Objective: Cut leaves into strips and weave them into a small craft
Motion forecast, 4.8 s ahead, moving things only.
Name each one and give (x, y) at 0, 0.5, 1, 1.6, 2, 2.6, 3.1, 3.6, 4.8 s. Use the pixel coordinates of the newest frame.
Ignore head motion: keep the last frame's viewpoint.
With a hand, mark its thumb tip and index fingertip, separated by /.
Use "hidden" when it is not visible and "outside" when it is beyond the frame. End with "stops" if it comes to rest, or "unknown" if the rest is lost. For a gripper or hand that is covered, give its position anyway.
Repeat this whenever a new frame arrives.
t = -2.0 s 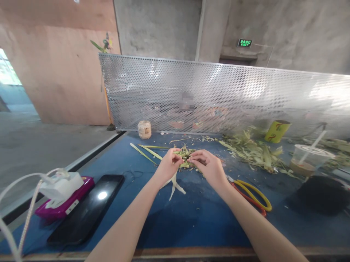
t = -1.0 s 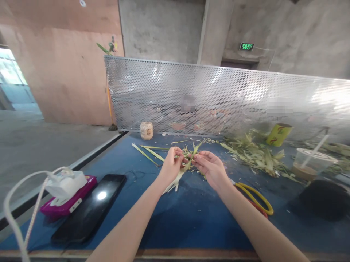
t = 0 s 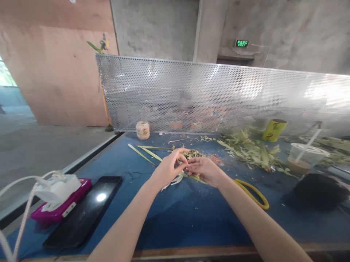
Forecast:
woven leaf craft with long trailing strips: (187, 171) (187, 172) (187, 162) (192, 163) (190, 163) (184, 162) (186, 174) (185, 173) (186, 161)
left hand: (186, 164)/(190, 152) (186, 164)/(188, 150) (186, 161)/(183, 150) (190, 160)/(175, 137) (190, 161)/(173, 140) (186, 163)/(175, 146) (186, 171)/(187, 150) (187, 169)/(183, 150) (185, 161)/(180, 155)
right hand: (187, 168)/(188, 163) (188, 169)/(185, 164) (190, 162)/(189, 156) (194, 156)/(193, 148) (192, 157)/(191, 148) (189, 161)/(189, 151) (191, 173)/(182, 163) (189, 174)/(182, 166) (189, 162)/(193, 158)

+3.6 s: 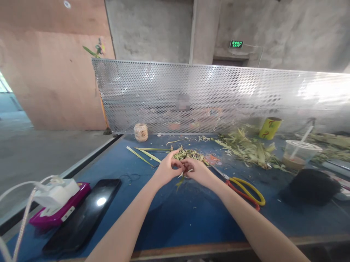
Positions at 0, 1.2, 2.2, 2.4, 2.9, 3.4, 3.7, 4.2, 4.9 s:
woven leaf craft with long trailing strips: (183, 173) (183, 162) (184, 167) (184, 169) (184, 169) (186, 180) (189, 185) (189, 188) (187, 184)
left hand: (184, 169)/(180, 150) (182, 162)/(177, 156) (182, 161)/(177, 150) (177, 159)/(174, 152) (181, 176)/(182, 153) (180, 179)/(190, 169) (183, 182)/(195, 171) (183, 181)/(197, 170) (183, 180)/(186, 156)
right hand: (187, 175)/(179, 167) (186, 162)/(190, 158) (183, 166)/(190, 163) (184, 165)/(190, 162) (184, 167)/(189, 164) (184, 179)/(189, 175) (186, 183)/(189, 180) (186, 185)/(190, 183) (185, 182)/(190, 178)

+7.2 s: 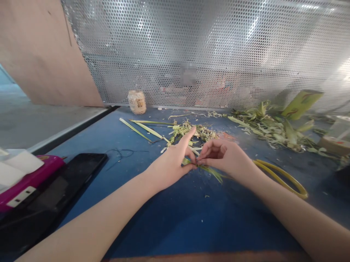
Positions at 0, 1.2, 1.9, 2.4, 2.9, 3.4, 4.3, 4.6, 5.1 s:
woven leaf craft with long trailing strips: (198, 164) (197, 163) (198, 164) (193, 162) (196, 169) (196, 168) (196, 169) (198, 162) (194, 155)
left hand: (195, 166)/(195, 127) (199, 162)/(178, 133) (197, 162)/(183, 136) (184, 154)/(179, 123) (188, 163)/(191, 126) (193, 170)/(194, 128) (190, 160)/(204, 131) (194, 157)/(207, 131) (200, 158)/(189, 122)
right hand: (200, 163)/(203, 156) (204, 161)/(197, 165) (206, 163)/(199, 165) (201, 161)/(205, 163) (200, 161)/(203, 162) (197, 161)/(198, 156) (196, 160)/(196, 169) (193, 154)/(190, 175) (196, 152)/(193, 157)

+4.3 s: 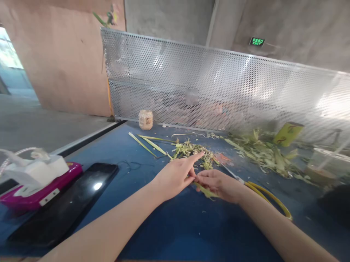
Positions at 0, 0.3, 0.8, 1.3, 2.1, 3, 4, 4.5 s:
woven leaf craft with long trailing strips: (197, 184) (199, 178) (196, 172) (196, 158) (190, 154) (182, 154) (178, 151) (177, 157)
left hand: (192, 176)/(204, 153) (195, 174)/(207, 154) (200, 175)/(193, 145) (195, 172)/(185, 140) (196, 165)/(189, 147) (173, 146)/(185, 153) (176, 147)/(174, 141) (185, 156)/(178, 141)
right hand: (197, 176)/(196, 185) (195, 171)/(191, 190) (197, 170)/(194, 174) (205, 163)/(200, 162) (188, 157)/(189, 156) (192, 158)/(189, 163) (194, 158)/(190, 158) (186, 165)/(184, 160)

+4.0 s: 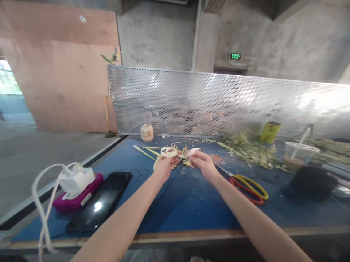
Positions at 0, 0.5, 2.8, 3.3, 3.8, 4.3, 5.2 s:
woven leaf craft with long trailing strips: (178, 155) (178, 159) (187, 160) (182, 165) (183, 160) (185, 161) (182, 162)
left hand: (176, 152)/(174, 148) (183, 158)/(177, 148) unknown
right hand: (190, 158)/(187, 159) (185, 165)/(183, 162) (193, 153)/(195, 150) (187, 171)/(182, 166) (191, 156)/(191, 157) (197, 154)/(199, 155) (192, 168)/(188, 163)

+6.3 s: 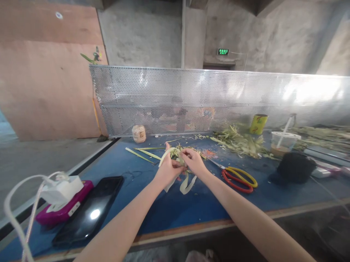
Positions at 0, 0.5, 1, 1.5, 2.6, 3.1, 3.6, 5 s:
left hand: (186, 169)/(166, 145) (187, 169)/(162, 148) (177, 159)/(160, 150) (178, 157)/(160, 145) (182, 159)/(167, 146) (177, 157)/(162, 142) (178, 156)/(164, 147) (179, 161)/(168, 145)
right hand: (182, 154)/(182, 158) (177, 158)/(180, 161) (174, 167)/(179, 166) (181, 160)/(181, 156) (184, 152)/(185, 155) (184, 167)/(181, 159) (193, 159)/(186, 153) (184, 159)/(183, 159)

